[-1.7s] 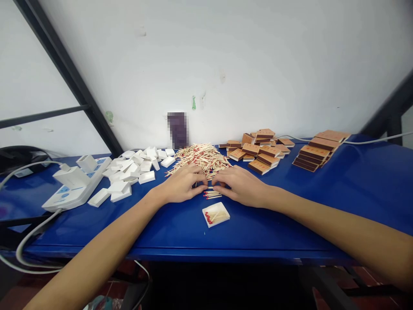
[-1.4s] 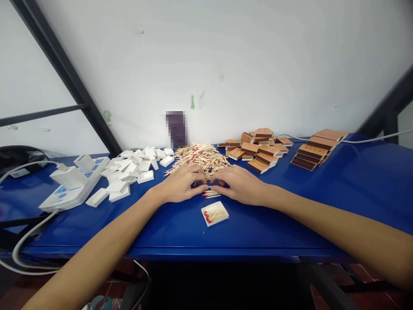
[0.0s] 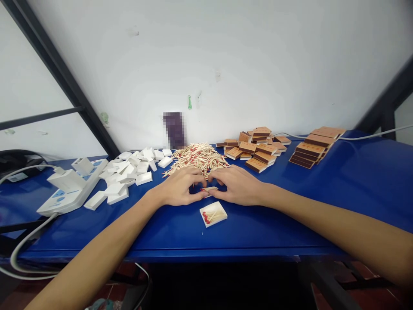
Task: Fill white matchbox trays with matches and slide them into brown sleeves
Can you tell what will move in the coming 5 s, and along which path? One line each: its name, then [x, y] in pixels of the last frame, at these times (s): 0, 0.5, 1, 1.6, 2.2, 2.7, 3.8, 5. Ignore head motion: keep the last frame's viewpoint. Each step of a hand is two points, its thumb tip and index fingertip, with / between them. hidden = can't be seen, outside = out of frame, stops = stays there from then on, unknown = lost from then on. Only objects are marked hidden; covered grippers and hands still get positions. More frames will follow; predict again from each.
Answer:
left hand: [209, 194]/[205, 191] [203, 183]/[208, 181] [201, 185]/[206, 186] [202, 186]/[203, 187] [199, 173]/[206, 171] [207, 176]/[208, 172] [209, 200]/[206, 192] [208, 193]/[205, 192]
right hand: [209, 190]/[214, 187] [222, 176]/[222, 177] [223, 171]/[221, 173] [222, 177]/[215, 178] [217, 176]/[212, 178] [209, 174]/[205, 177] [213, 193]/[208, 194] [218, 193]/[213, 196]

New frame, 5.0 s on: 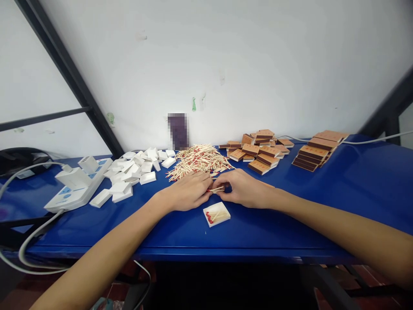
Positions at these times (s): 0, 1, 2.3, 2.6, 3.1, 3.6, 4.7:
bunch of red-tipped matches: [216, 189] [213, 213] [215, 210] stops
left hand: [211, 193]/[208, 193] [217, 234]/[209, 211] [211, 222]/[197, 202] [213, 224]/[195, 201] [214, 226]/[197, 204] [197, 176]/[202, 178] [201, 189]/[209, 188]
right hand: [220, 193]/[216, 196] [218, 219]/[217, 223] [219, 214]/[226, 212] [218, 207]/[224, 210] [220, 194]/[224, 199] [224, 184]/[215, 180] [224, 185]/[218, 186]

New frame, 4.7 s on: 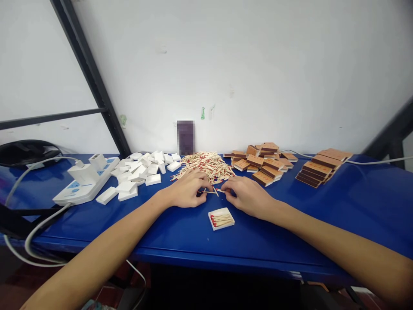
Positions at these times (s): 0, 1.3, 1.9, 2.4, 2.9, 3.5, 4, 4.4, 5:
bunch of red-tipped matches: [216, 190] [217, 191] [217, 192] [218, 193] [222, 192] [217, 192] [215, 199] stops
left hand: [205, 195]/[213, 194] [202, 195]/[210, 193] [199, 190]/[206, 187] [200, 193]/[203, 193] [188, 189]/[192, 189] [195, 192]/[201, 188] [197, 195]/[203, 196] [202, 202]/[208, 202] [196, 191]/[196, 193]
right hand: [228, 193]/[222, 193] [227, 191]/[219, 193] [226, 191]/[219, 193] [221, 195]/[216, 195] [231, 193]/[224, 196] [224, 193]/[217, 194] [223, 198]/[214, 200] stops

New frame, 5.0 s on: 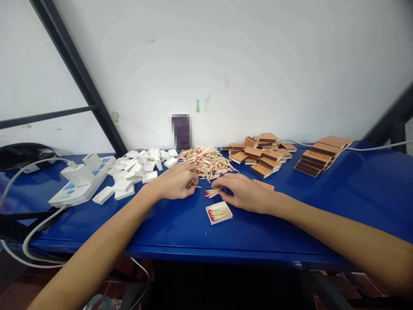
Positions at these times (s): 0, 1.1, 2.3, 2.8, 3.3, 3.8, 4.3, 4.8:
left hand: [193, 187]/[193, 189] [187, 185]/[183, 188] [195, 195]/[196, 196] [206, 195]/[208, 197] [210, 190]/[210, 185] [210, 191]/[209, 191] stops

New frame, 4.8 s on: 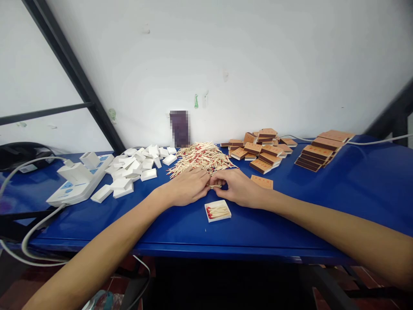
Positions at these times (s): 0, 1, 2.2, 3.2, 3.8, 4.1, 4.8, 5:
bunch of red-tipped matches: [215, 186] [214, 186] [216, 206] stops
left hand: [210, 188]/[207, 187] [210, 188]/[206, 188] [210, 219]/[205, 206] [210, 190]/[203, 187] [205, 181]/[195, 184] [209, 208]/[200, 203] [211, 205]/[201, 200] [214, 220]/[202, 203]
right hand: [216, 189]/[213, 190] [217, 189]/[214, 189] [218, 211]/[215, 207] [219, 213]/[215, 205] [220, 213]/[217, 203] [221, 216]/[220, 204] [218, 194]/[215, 196] [217, 195]/[215, 197]

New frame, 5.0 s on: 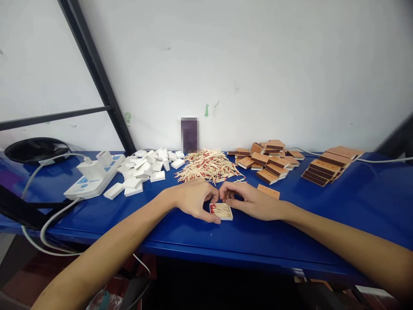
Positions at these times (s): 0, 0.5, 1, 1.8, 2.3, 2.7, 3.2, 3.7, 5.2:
left hand: [220, 224]/[209, 207] [221, 221]/[208, 205] [219, 198]/[212, 194] [199, 181]/[197, 182] [211, 190]/[204, 192] [212, 188]/[218, 190] [217, 190]/[217, 192] [221, 194]/[218, 193] [215, 190]/[217, 189]
right hand: [224, 201]/[222, 203] [218, 206]/[221, 200] [220, 187]/[223, 195] [221, 194]/[221, 198] [227, 190]/[228, 194] [226, 186]/[226, 192] [242, 181]/[234, 181] [232, 181]/[231, 186] [230, 177]/[222, 178]

